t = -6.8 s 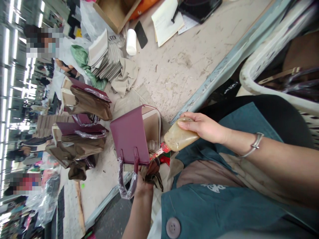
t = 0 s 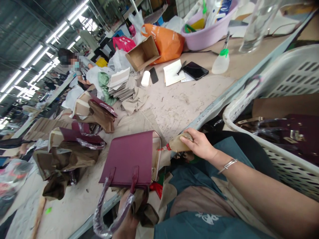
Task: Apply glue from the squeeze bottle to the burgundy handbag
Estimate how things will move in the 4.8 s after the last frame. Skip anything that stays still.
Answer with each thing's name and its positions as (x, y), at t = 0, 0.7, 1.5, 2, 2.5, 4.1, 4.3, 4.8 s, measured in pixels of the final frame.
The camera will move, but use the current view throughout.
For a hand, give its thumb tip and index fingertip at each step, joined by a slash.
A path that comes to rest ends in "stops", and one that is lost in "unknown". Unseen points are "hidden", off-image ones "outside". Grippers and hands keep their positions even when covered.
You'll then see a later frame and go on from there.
burgundy handbag with brown lining: (131, 161) (125, 163) (133, 139) (132, 139) (132, 139) (133, 135) (134, 133) (135, 130)
amber glue bottle with red nozzle: (180, 143) (176, 145) (177, 141) (176, 140) (178, 142) (177, 134) (177, 133) (178, 129)
left hand: (137, 189)/(135, 188) (123, 185)/(121, 193) (117, 140)/(115, 140) (117, 144)/(115, 144) (118, 144)/(115, 144) (121, 139)/(117, 139) (122, 137)/(117, 138) (123, 133)/(120, 133)
right hand: (182, 138)/(183, 135) (178, 144)/(179, 139) (179, 142)/(180, 138) (179, 142)/(179, 137) (181, 143)/(180, 138) (180, 134)/(180, 130) (179, 132)/(180, 128) (181, 128)/(182, 124)

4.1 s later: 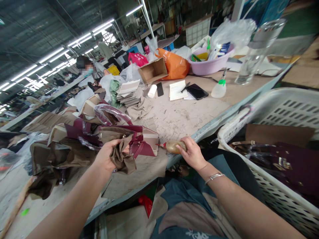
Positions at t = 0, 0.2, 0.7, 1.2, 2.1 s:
burgundy handbag with brown lining: (136, 141) (136, 139) (138, 137) (139, 136) (140, 135)
left hand: (124, 142)/(121, 142) (125, 141)/(121, 141) (127, 138)/(124, 137) (129, 136)/(127, 136) (131, 134)/(130, 133)
right hand: (178, 146)/(179, 143) (178, 144)/(179, 141) (180, 141)/(181, 137) stops

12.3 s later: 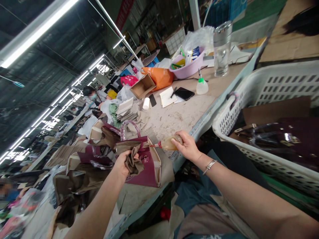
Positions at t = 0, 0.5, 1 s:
amber glue bottle with red nozzle: (171, 143) (170, 137) (188, 128)
right hand: (173, 140)/(174, 138) (175, 132)/(176, 131) (195, 123)/(195, 126)

